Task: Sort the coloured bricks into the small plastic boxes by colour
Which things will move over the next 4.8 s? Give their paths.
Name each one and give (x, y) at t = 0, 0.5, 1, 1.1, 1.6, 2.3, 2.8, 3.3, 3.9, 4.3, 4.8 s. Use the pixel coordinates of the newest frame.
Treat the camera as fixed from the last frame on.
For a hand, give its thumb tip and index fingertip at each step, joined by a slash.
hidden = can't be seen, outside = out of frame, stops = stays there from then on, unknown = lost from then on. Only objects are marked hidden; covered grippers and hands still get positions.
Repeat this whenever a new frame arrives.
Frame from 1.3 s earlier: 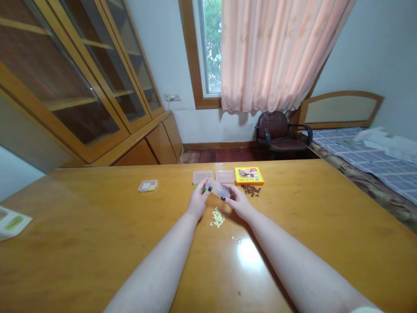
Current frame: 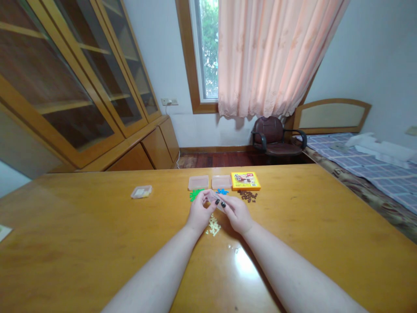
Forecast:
clear plastic box with hinged lid: (216, 198) (217, 200) (218, 198) (218, 198) (222, 202) (224, 199) (223, 197) (224, 192) (226, 195) (226, 196) (222, 200)
left hand: (217, 200)/(212, 193) (218, 201)/(213, 193) (218, 201)/(213, 192) (218, 201)/(213, 191) (221, 205)/(212, 188) (209, 194)/(210, 186) (208, 193)/(207, 186) (209, 199)/(211, 192) (211, 213)/(213, 214) (207, 202)/(208, 203) (209, 199)/(214, 199)
right hand: (223, 206)/(216, 195) (224, 206)/(218, 196) (225, 205)/(219, 196) (225, 204)/(219, 196) (235, 193)/(228, 190) (241, 186)/(237, 185) (242, 185)/(233, 184) (238, 187)/(232, 188) (239, 187)/(234, 192) (239, 187)/(235, 192) (232, 190)/(229, 195)

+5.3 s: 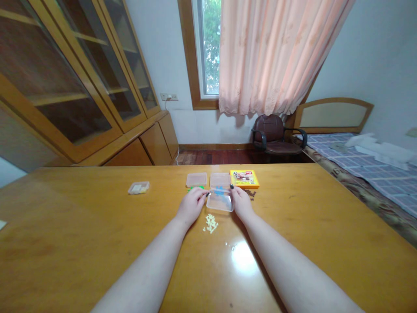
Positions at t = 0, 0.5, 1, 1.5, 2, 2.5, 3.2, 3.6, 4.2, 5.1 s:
clear plastic box with hinged lid: (220, 198) (223, 195) (225, 192) (227, 191) (221, 198) (225, 192) (225, 193) (225, 193) stops
pile of pale yellow bricks: (210, 223) (210, 223) (210, 212) (210, 203) (211, 202) hidden hidden (206, 208) stops
left hand: (205, 195)/(210, 193) (210, 206)/(210, 198) (225, 231)/(218, 207) (209, 199)/(212, 188) (214, 200)/(218, 186) (214, 208)/(218, 197) (212, 205)/(213, 206) (209, 203)/(211, 204) (204, 193)/(208, 188) (202, 195)/(204, 196)
right hand: (230, 188)/(227, 192) (235, 186)/(232, 192) (239, 183)/(233, 188) (241, 183)/(236, 187) (231, 188)/(228, 195) (239, 184)/(235, 189) (239, 185)/(234, 190) (239, 185)/(233, 188) (234, 186)/(230, 193) (235, 187)/(232, 194)

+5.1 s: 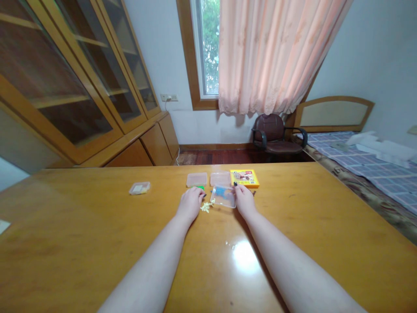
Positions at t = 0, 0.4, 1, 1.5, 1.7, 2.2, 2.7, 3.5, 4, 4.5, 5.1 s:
clear plastic box with hinged lid: (223, 196) (222, 198) (224, 195) (223, 194) (221, 198) (222, 197) (223, 196) (223, 196) (218, 203) (224, 194) (224, 196)
left hand: (203, 195)/(204, 196) (208, 195)/(214, 191) (195, 209)/(197, 206) (197, 205)/(197, 208) (201, 196)/(203, 196) (204, 203)/(204, 203) (202, 201)/(202, 203) (203, 202)/(204, 203) (209, 197)/(212, 194) (212, 207)/(213, 204) (207, 206)/(208, 207)

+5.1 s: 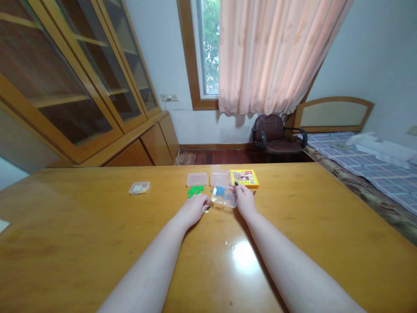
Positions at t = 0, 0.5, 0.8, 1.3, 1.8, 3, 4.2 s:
left hand: (207, 206)/(208, 207) (203, 203)/(204, 204) (203, 192)/(204, 193) (205, 198)/(205, 200) (203, 208)/(206, 210) (211, 216)/(202, 202) (208, 209)/(208, 201)

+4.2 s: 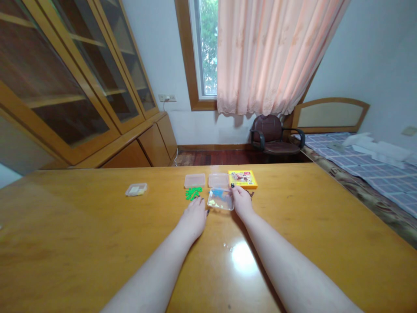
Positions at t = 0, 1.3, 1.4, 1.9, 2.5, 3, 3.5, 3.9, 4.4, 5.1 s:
left hand: (206, 210)/(206, 203) (196, 211)/(203, 210) (196, 211)/(203, 205) (200, 211)/(206, 209) (191, 203)/(197, 197) (194, 205)/(199, 202) (195, 212)/(200, 209) (200, 209)/(199, 201) (202, 214)/(207, 211) (200, 212)/(205, 213)

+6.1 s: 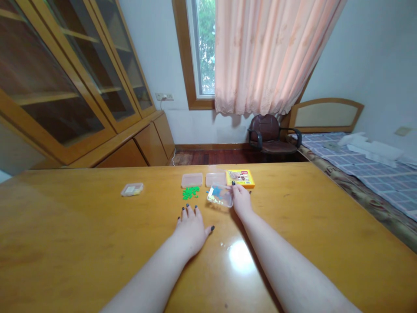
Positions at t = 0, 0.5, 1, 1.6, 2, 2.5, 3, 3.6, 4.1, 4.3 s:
left hand: (209, 226)/(197, 208) (218, 219)/(211, 203) (207, 212)/(211, 207) (202, 210)/(203, 213) (200, 208)/(203, 209) (206, 200)/(208, 199) (203, 208)/(195, 191) (214, 214)/(213, 200) (206, 208)/(208, 207) (206, 208)/(208, 208)

